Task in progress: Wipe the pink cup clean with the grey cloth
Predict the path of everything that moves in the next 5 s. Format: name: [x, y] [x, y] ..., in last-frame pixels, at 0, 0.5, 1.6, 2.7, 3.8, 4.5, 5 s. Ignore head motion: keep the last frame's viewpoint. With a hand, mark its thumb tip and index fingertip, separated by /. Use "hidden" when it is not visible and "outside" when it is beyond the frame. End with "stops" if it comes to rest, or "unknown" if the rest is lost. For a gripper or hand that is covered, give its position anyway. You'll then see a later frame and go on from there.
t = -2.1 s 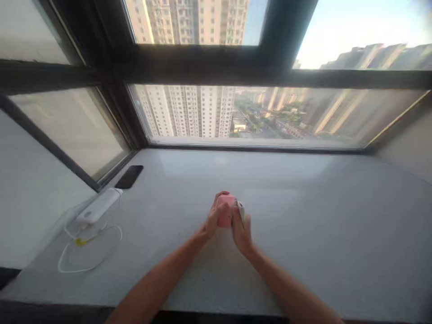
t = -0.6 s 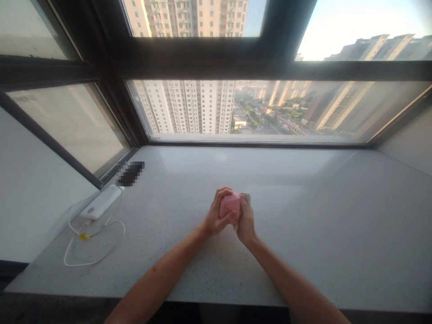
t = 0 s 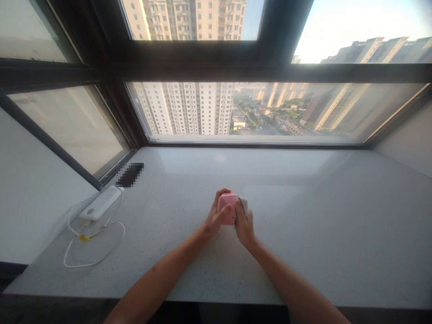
left hand: [230, 206]/[229, 193] [235, 215]/[227, 185] [228, 211]/[229, 195] [231, 217]/[231, 198] [233, 218]/[228, 188] [226, 205]/[231, 196] [230, 215]/[230, 198]

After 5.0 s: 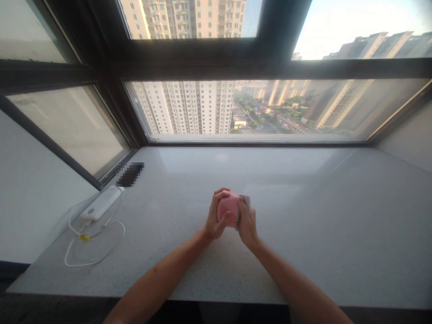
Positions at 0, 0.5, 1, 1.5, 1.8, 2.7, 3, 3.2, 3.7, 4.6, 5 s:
left hand: [230, 214]/[229, 197] [231, 215]/[230, 197] [222, 204]/[229, 195] [224, 202]/[229, 192] [234, 218]/[231, 195] [224, 203]/[231, 196] [226, 206]/[230, 195] [229, 211]/[229, 195] stops
right hand: [239, 198]/[236, 211] [242, 196]/[236, 209] [232, 205]/[235, 220] [235, 200]/[235, 215] [242, 194]/[240, 207] [234, 205]/[237, 219] [238, 199]/[235, 213] stops

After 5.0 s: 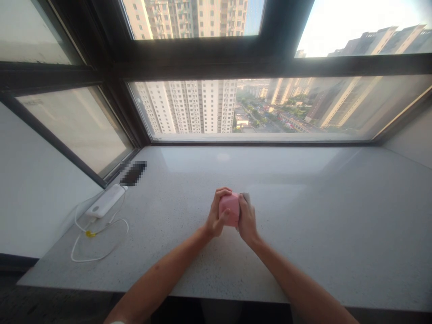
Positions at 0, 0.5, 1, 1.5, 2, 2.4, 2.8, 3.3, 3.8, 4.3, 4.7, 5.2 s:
left hand: [229, 211]/[231, 196] [226, 200]/[230, 195] [229, 205]/[232, 195] [223, 197]/[231, 195] [223, 198]/[230, 190] [226, 201]/[229, 191] [226, 202]/[230, 192] [229, 211]/[226, 192] [229, 212]/[227, 194] [227, 213]/[226, 194] [229, 213]/[228, 194] [225, 201]/[230, 193]

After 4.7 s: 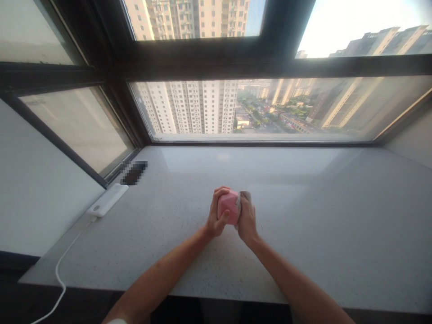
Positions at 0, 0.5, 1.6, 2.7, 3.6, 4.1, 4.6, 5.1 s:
left hand: [229, 213]/[228, 194] [225, 201]/[231, 193] [227, 200]/[229, 190] [224, 199]/[229, 191] [225, 199]/[229, 187] [232, 206]/[230, 191] [225, 195]/[230, 191] [224, 197]/[231, 192]
right hand: [242, 195]/[239, 208] [238, 197]/[237, 211] [236, 196]/[236, 212] [233, 198]/[236, 215] [237, 195]/[238, 212] [243, 192]/[239, 208] [235, 198]/[238, 215] [235, 199]/[239, 216]

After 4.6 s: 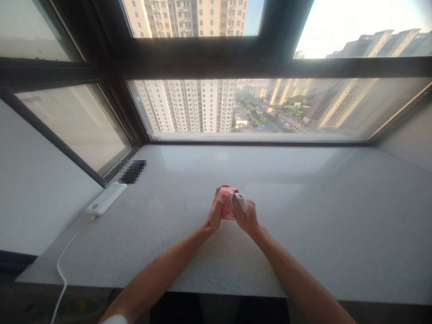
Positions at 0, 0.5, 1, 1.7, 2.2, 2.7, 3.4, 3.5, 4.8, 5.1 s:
grey cloth: [240, 202] [240, 203] [243, 201] [244, 198] [243, 198] [243, 200] [242, 202] [246, 195] [245, 195] [242, 199]
left hand: [224, 193]/[229, 189] [223, 195]/[230, 190] [226, 203]/[228, 191] [232, 215]/[228, 191] [233, 221]/[228, 195] [225, 202]/[228, 190] [228, 201]/[228, 187] [236, 213]/[228, 189] [239, 214]/[228, 188] [229, 199]/[229, 186]
right hand: [234, 196]/[237, 213] [234, 197]/[238, 213] [240, 193]/[237, 209] [241, 191]/[239, 203] [241, 192]/[239, 204] [239, 193]/[238, 209] [238, 193]/[239, 209] [243, 190]/[239, 205] [243, 188]/[239, 203] [237, 192]/[239, 209]

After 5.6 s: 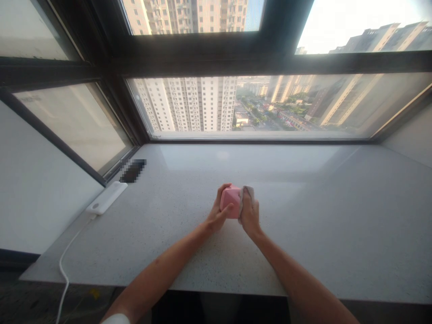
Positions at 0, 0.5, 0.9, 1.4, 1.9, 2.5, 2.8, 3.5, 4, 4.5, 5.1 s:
left hand: [234, 206]/[230, 186] [242, 218]/[235, 191] [234, 203]/[229, 186] [238, 209]/[229, 186] [227, 192]/[233, 188] [225, 193]/[232, 187] [230, 201]/[229, 186] [225, 197]/[228, 185] [235, 208]/[228, 185] [236, 210]/[227, 180] [232, 202]/[229, 186]
right hand: [245, 189]/[242, 202] [242, 187]/[243, 196] [244, 187]/[240, 201] [242, 187]/[241, 197] [236, 195]/[240, 212] [235, 196]/[239, 213] [243, 189]/[238, 204] [238, 192]/[239, 209] [244, 188]/[242, 201] [243, 188]/[241, 199] [242, 188]/[238, 203]

